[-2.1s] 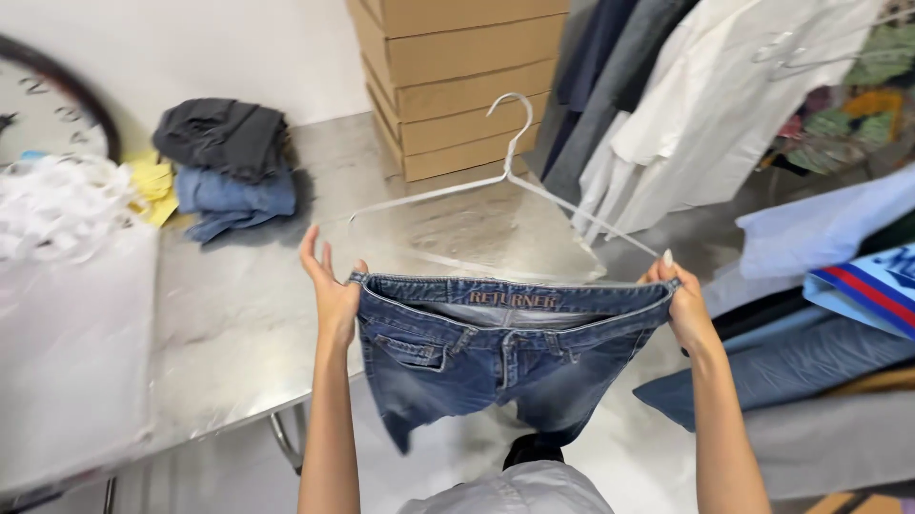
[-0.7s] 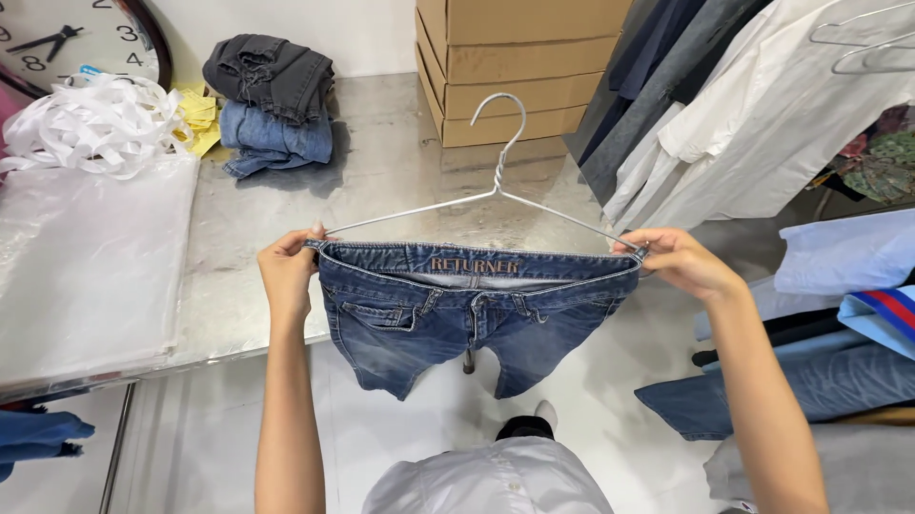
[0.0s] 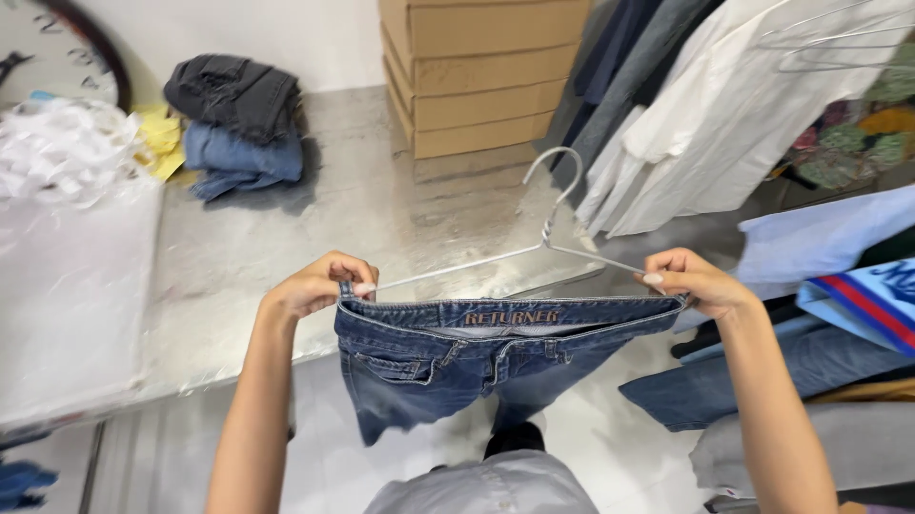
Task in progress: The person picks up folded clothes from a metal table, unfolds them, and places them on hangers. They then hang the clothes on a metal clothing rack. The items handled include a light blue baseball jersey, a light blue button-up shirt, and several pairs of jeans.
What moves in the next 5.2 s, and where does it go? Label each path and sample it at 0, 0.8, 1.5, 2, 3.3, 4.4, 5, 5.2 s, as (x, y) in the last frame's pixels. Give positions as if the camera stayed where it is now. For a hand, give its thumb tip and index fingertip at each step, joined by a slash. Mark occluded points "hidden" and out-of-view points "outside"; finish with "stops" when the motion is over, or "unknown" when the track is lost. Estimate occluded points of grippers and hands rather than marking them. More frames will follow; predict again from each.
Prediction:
dark blue jeans: (489, 366) (598, 345) (691, 318) (726, 274) (758, 239) stops
silver wire hanger: (543, 254) (665, 211) (817, 168) (901, 128) outside hidden hidden hidden
left hand: (372, 291)/(373, 294) (521, 194)/(530, 185) (754, 168)/(745, 173) (914, 138)/(913, 140) outside (445, 165)/(457, 168) (240, 209)/(274, 214) (202, 187)/(233, 195)
right hand: (645, 277)/(656, 289) (805, 308)/(821, 332) (858, 231)/(853, 233) (843, 155)/(853, 147) outside (640, 165)/(646, 158) (374, 199)/(367, 214) (345, 185)/(342, 198)

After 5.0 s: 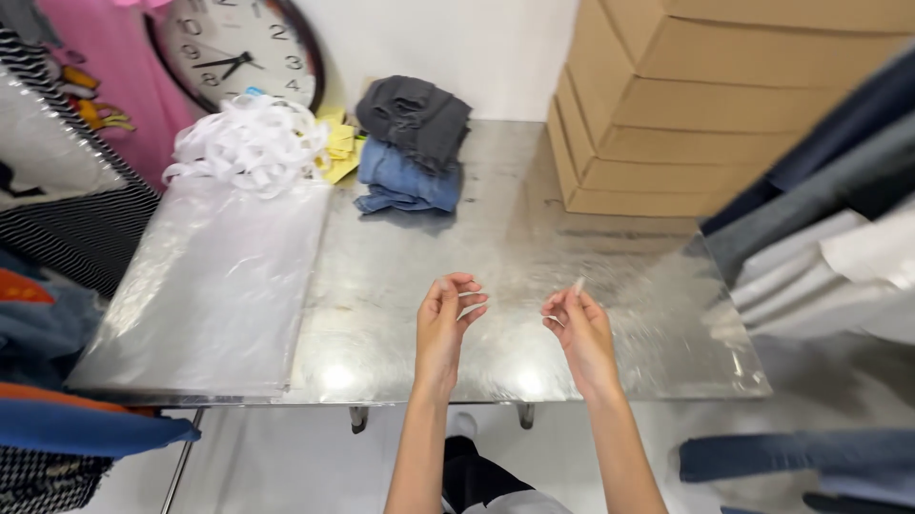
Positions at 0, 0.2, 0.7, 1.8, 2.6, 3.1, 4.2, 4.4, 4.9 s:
black jeans: (415, 120) (415, 120) (415, 120) (515, 178) (535, 341) (538, 362) (558, 349) (564, 374) (591, 447)
left hand: (445, 276)/(470, 282) (408, 239)/(430, 249) (371, 199)/(387, 222) (424, 189)/(411, 212) (495, 306)/(492, 317) (527, 324)/(506, 320) (560, 322)/(553, 324) (579, 368)/(571, 364) (625, 425)/(608, 419)
right hand: (570, 287)/(557, 300) (522, 247)/(517, 261) (429, 181)/(431, 136) (562, 195)/(575, 173) (556, 402)/(558, 368) (617, 392)/(642, 376) (546, 376)/(608, 319) (562, 409)/(619, 328) (606, 439)/(653, 412)

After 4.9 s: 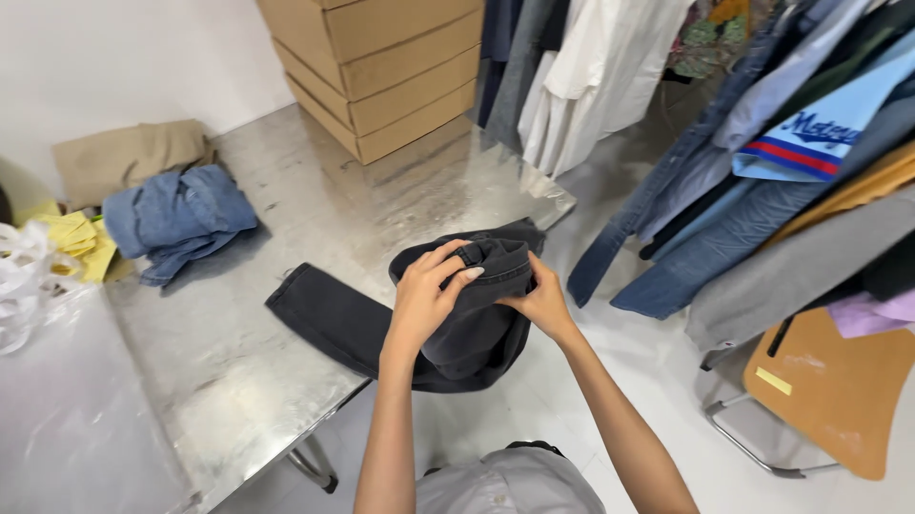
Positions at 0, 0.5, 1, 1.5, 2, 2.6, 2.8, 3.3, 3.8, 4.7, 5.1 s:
black jeans: (472, 307) (616, 291) (670, 323) (645, 315) (617, 336) (675, 357) (676, 368) (643, 345) (615, 362) (635, 306) (689, 310)
left hand: (477, 271)/(467, 278) (650, 281)/(620, 242) (678, 328)/(643, 279) (645, 321)/(616, 312) (597, 310)/(589, 322) (648, 300)/(563, 331) (642, 309)/(547, 293) (590, 283)/(581, 289) (608, 321)/(598, 312) (657, 311)/(641, 313) (729, 346)/(716, 340)
right hand: (486, 298)/(501, 255) (655, 270)/(673, 253) (668, 289)/(676, 270) (656, 295)/(655, 258) (679, 332)/(648, 299) (699, 313)/(681, 328) (727, 309)/(713, 327) (725, 284)/(744, 233) (691, 265)/(597, 280) (657, 253)/(634, 262) (723, 258)/(700, 256)

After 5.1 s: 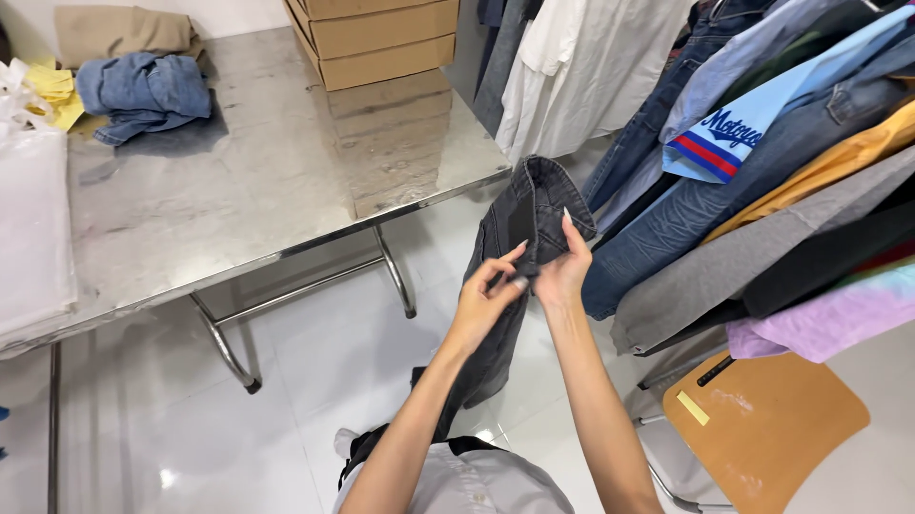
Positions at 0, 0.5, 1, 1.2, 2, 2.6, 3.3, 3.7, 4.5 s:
black jeans: (515, 250) (500, 265) (444, 230) (437, 195) (459, 111) (511, 82) (523, 62) (487, 94) (493, 177)
silver wire hanger: hidden hidden outside outside outside outside outside outside (553, 18)
left hand: (528, 283)/(520, 276) (395, 196)/(388, 188) (326, 106)/(322, 96) (316, 83)/(313, 78) outside outside outside (427, 32)/(428, 39) (393, 81)/(391, 83)
right hand: (565, 212)/(551, 210) (600, 205)/(609, 201) (574, 194)/(604, 186) (588, 157)/(598, 148) (627, 30)/(629, 30) outside outside (571, 20)/(557, 41) (675, 105)/(652, 123)

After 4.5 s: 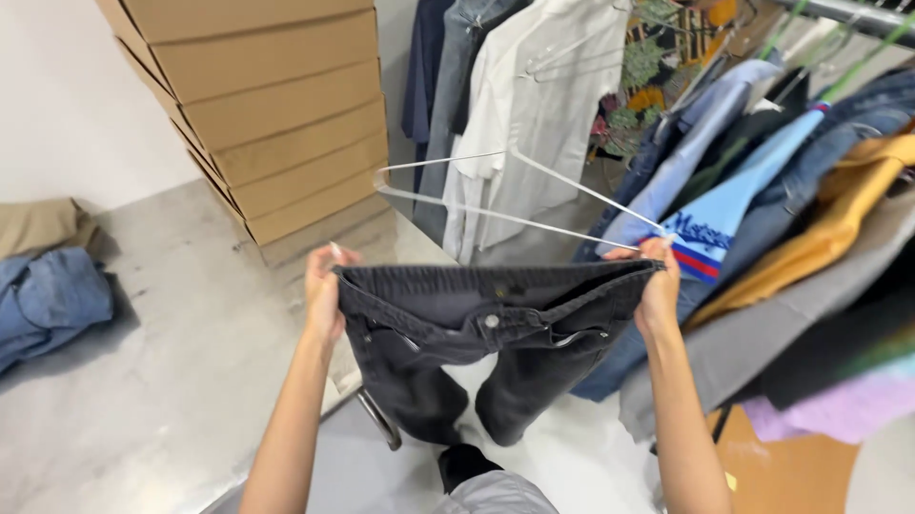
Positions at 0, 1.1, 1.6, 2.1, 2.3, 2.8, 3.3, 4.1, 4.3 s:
black jeans: (486, 343) (443, 420) (443, 423) (449, 421) (453, 420) (454, 403) (466, 418) (503, 379) (542, 403)
silver wire hanger: (515, 168) (442, 305) (460, 310) (472, 302) (473, 290) (466, 280) (470, 297) (552, 263) (620, 283)
left hand: (341, 250)/(338, 249) (271, 287)/(280, 300) (290, 299)/(300, 313) (294, 321)/(303, 325) (310, 313)/(316, 315) (312, 305)/(307, 304) (296, 327)/(315, 314) (412, 245)/(396, 242) (475, 239)/(458, 237)
right hand: (663, 235)/(644, 255) (576, 324)/(574, 337) (611, 321)/(577, 317) (609, 294)/(589, 291) (609, 288)/(590, 284) (603, 285)/(582, 279) (607, 285)/(586, 279) (634, 282)/(649, 302) (636, 285)/(642, 301)

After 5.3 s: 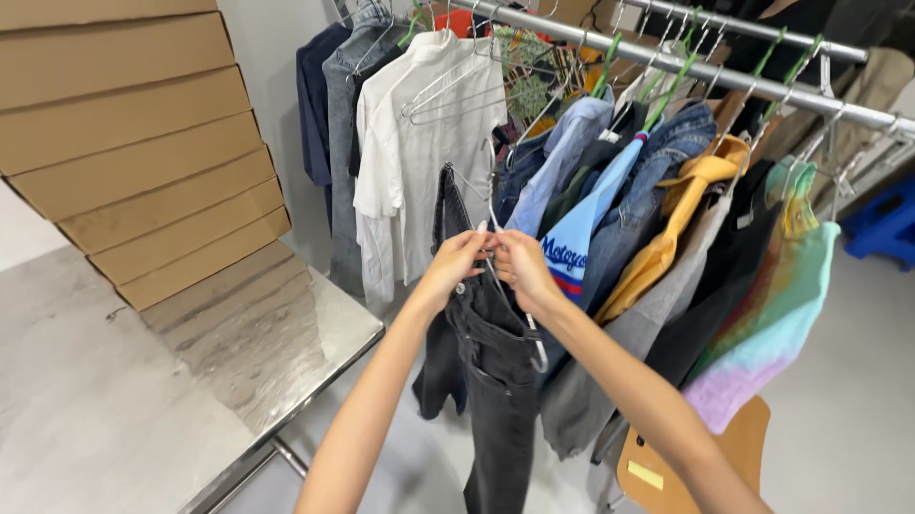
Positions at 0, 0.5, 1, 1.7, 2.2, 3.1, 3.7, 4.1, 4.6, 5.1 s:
dark blue jeans: (515, 178) (515, 178) (515, 178) (524, 231) (530, 241) (515, 283) (515, 283) (515, 283) hidden hidden
silver wire hanger: (558, 100) (558, 100) (558, 100) (571, 91) (570, 81) (546, 92) hidden hidden hidden hidden
black jeans: (486, 357) (434, 283) (450, 204) (489, 190) (497, 190) (522, 271) (522, 271) (522, 271) hidden hidden
silver wire hanger: (490, 228) (462, 156) (501, 110) (537, 85) (537, 93) (524, 70) hidden hidden hidden hidden
left hand: (488, 227)/(497, 237) (469, 159)/(471, 172) (510, 118)/(509, 133) (546, 93)/(549, 105) (541, 104)/(547, 115) (368, 133)/(378, 140) (240, 243)/(253, 242) outside/(33, 446) outside outside
right hand: (494, 235)/(491, 244) (474, 175)/(473, 174) (536, 131)/(540, 141) (544, 109)/(540, 119) (566, 86)/(555, 89) (425, 111)/(416, 117) (348, 160)/(342, 169) (245, 264)/(243, 274) (37, 410)/(37, 426) outside

